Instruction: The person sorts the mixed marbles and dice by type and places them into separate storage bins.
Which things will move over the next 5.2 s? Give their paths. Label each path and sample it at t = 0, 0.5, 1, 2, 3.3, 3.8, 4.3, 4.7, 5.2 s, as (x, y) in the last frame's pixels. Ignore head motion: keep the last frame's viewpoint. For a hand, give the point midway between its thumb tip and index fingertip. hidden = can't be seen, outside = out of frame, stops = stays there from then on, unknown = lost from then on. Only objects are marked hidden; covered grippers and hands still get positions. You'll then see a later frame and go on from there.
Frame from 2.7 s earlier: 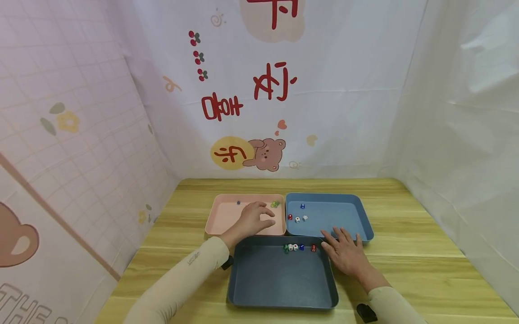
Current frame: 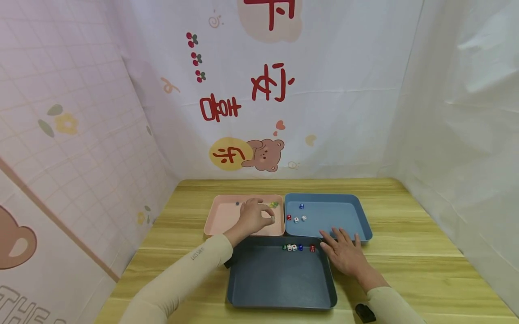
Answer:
green glass marble: (272, 218) hidden hidden hidden (222, 204) stops
left hand: (275, 221) (250, 204) (236, 205) (240, 201) (264, 217) (266, 222) (267, 224) stops

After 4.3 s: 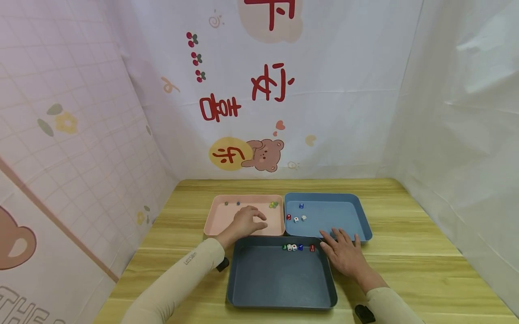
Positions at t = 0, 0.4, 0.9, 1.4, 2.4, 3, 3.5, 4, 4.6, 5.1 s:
green glass marble: (285, 247) (285, 247) (285, 247) (285, 247) (285, 247) (285, 247) (285, 248) (284, 227) hidden hidden
left hand: (267, 224) (267, 227) (267, 229) (268, 227) (288, 242) (286, 251) (286, 254) (285, 231) (256, 204) (240, 205)

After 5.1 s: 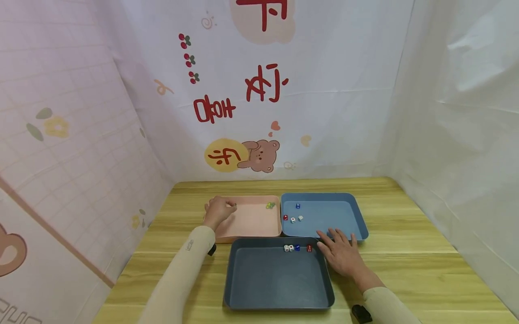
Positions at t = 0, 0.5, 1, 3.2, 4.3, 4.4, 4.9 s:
white die: (286, 248) (286, 248) (286, 248) (287, 250) (292, 220) (293, 217) (297, 203)
left hand: (236, 207) (241, 200) (262, 197) (287, 253) (294, 225) (295, 220) (299, 205)

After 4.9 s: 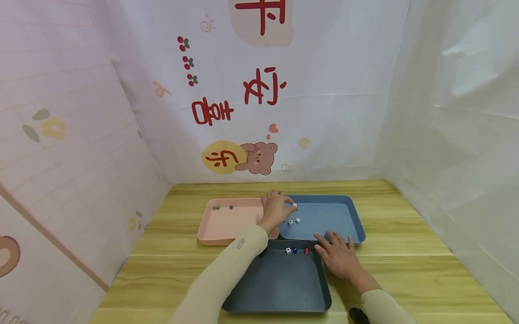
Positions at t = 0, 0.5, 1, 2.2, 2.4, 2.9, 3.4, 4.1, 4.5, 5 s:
white die: (294, 205) (298, 207) (291, 220) stops
left hand: (297, 207) (299, 208) (293, 204) (271, 219) (261, 226) (238, 235) (231, 252) (230, 258) (230, 257) unknown
right hand: (317, 242) (317, 242) (317, 242) (317, 244) (317, 245) (316, 244) (315, 242) (306, 250) (308, 257) (309, 258)

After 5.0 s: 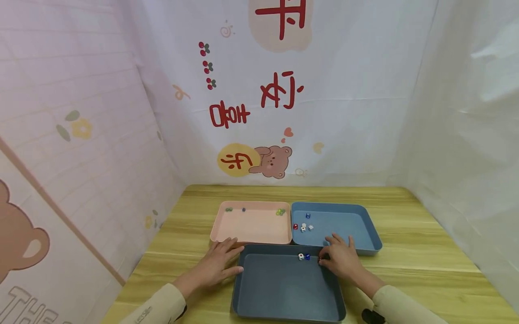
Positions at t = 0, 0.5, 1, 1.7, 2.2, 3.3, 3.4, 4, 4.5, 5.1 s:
red die: (320, 258) (316, 255) (327, 236) (337, 222) (323, 225) stops
right hand: (323, 265) (319, 259) (329, 240) (338, 227) (329, 221) (321, 230) (320, 231) (314, 246) (312, 256) (310, 261)

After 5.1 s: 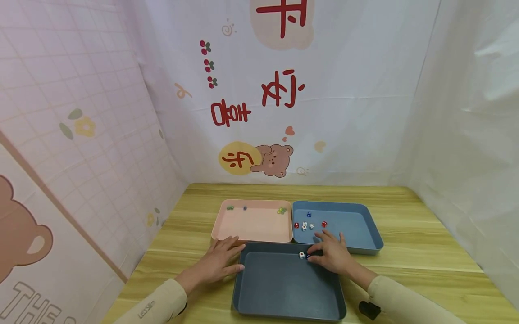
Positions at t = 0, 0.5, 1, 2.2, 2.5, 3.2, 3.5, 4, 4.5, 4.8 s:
blue die: (308, 256) (308, 256) (310, 253) (331, 228) (336, 223) (339, 220) (338, 219) (342, 227) hidden hidden
right hand: (311, 260) (311, 261) (312, 257) (333, 231) (338, 227) (341, 223) (340, 222) (342, 219) (333, 224) (324, 230)

